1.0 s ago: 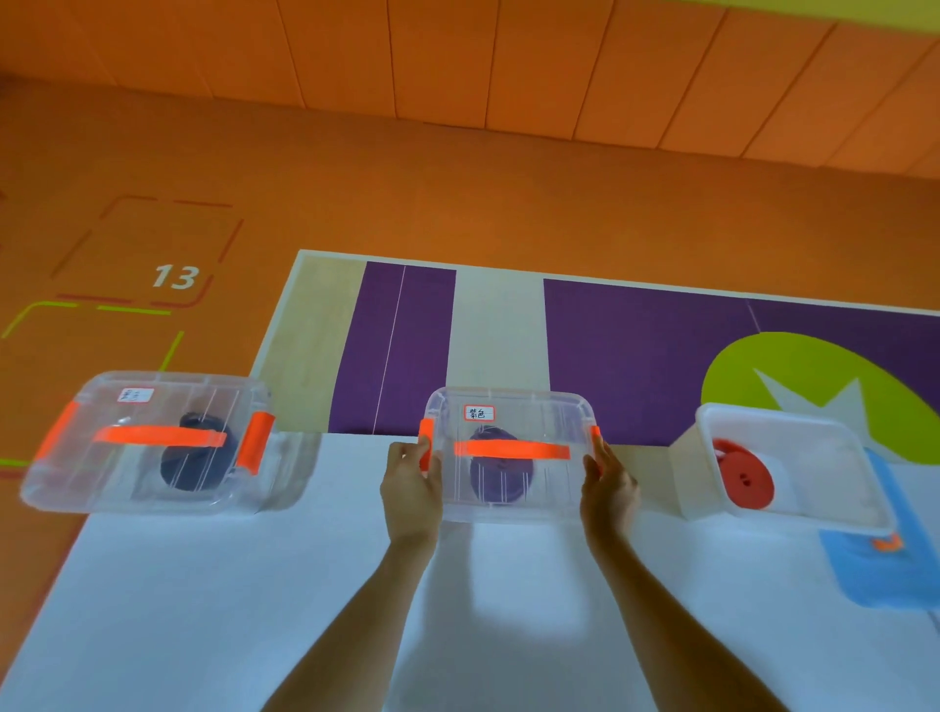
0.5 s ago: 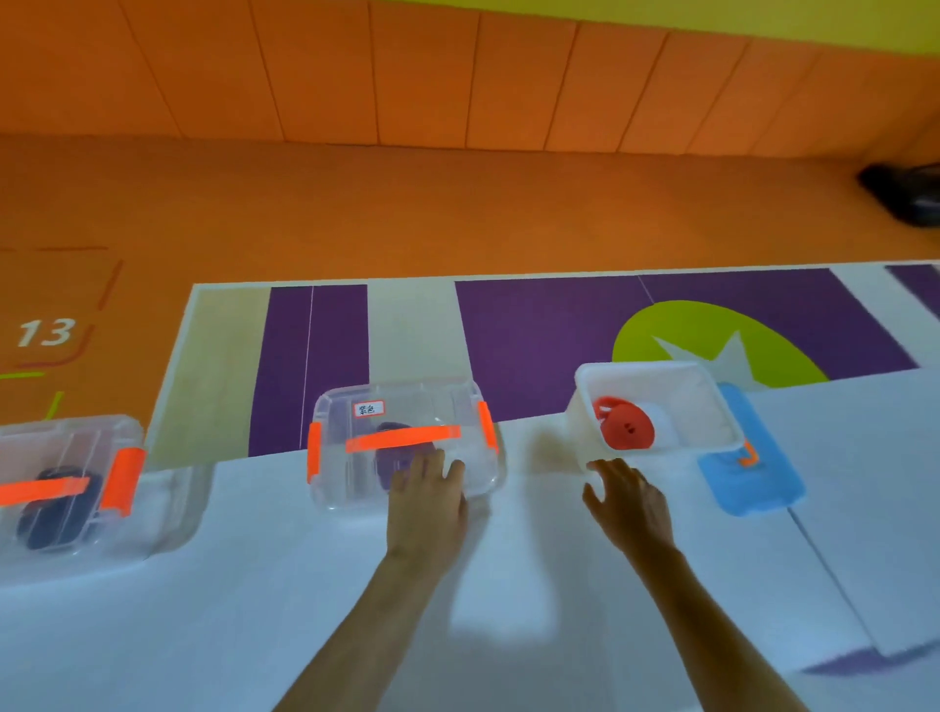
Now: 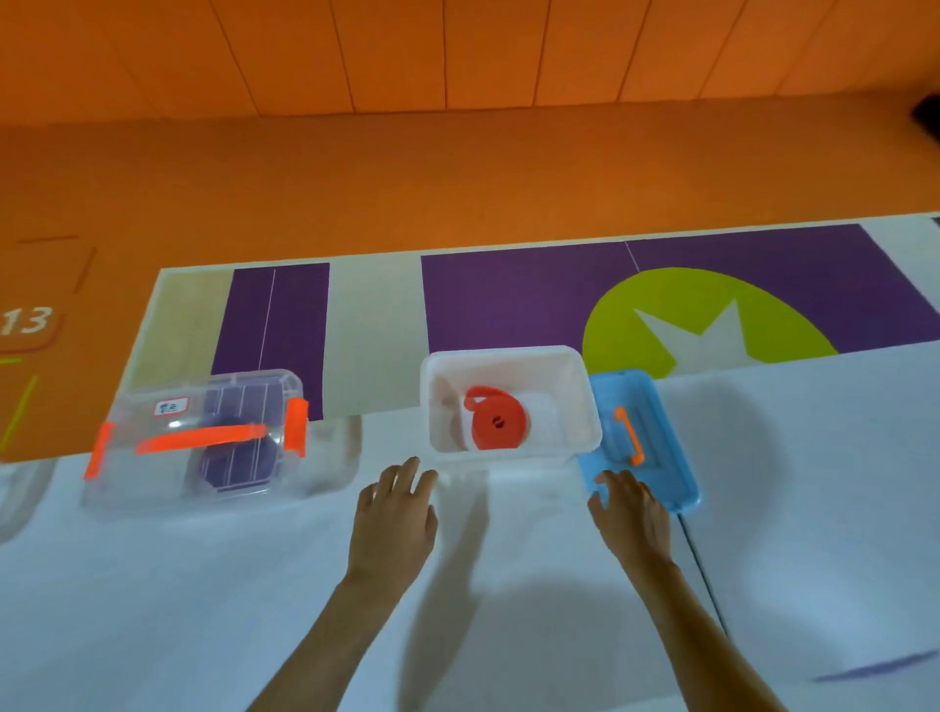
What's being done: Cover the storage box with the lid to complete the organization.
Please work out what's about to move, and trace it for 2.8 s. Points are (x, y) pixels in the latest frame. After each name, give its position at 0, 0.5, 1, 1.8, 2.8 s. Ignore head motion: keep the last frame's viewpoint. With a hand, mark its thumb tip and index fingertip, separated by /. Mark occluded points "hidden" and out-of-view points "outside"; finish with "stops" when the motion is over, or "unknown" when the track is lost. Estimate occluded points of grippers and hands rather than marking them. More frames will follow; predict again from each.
blue lid with orange handle: (633, 439) (643, 443) (665, 366) (515, 407) (507, 392)
left hand: (428, 506)/(431, 470) (478, 497)/(488, 440) (486, 475)/(479, 425) (437, 434)/(430, 437) (437, 433)/(420, 419)
right hand: (599, 496)/(602, 483) (656, 463)/(643, 449) (709, 395)/(696, 368) (561, 409)/(556, 374) (579, 368)/(577, 342)

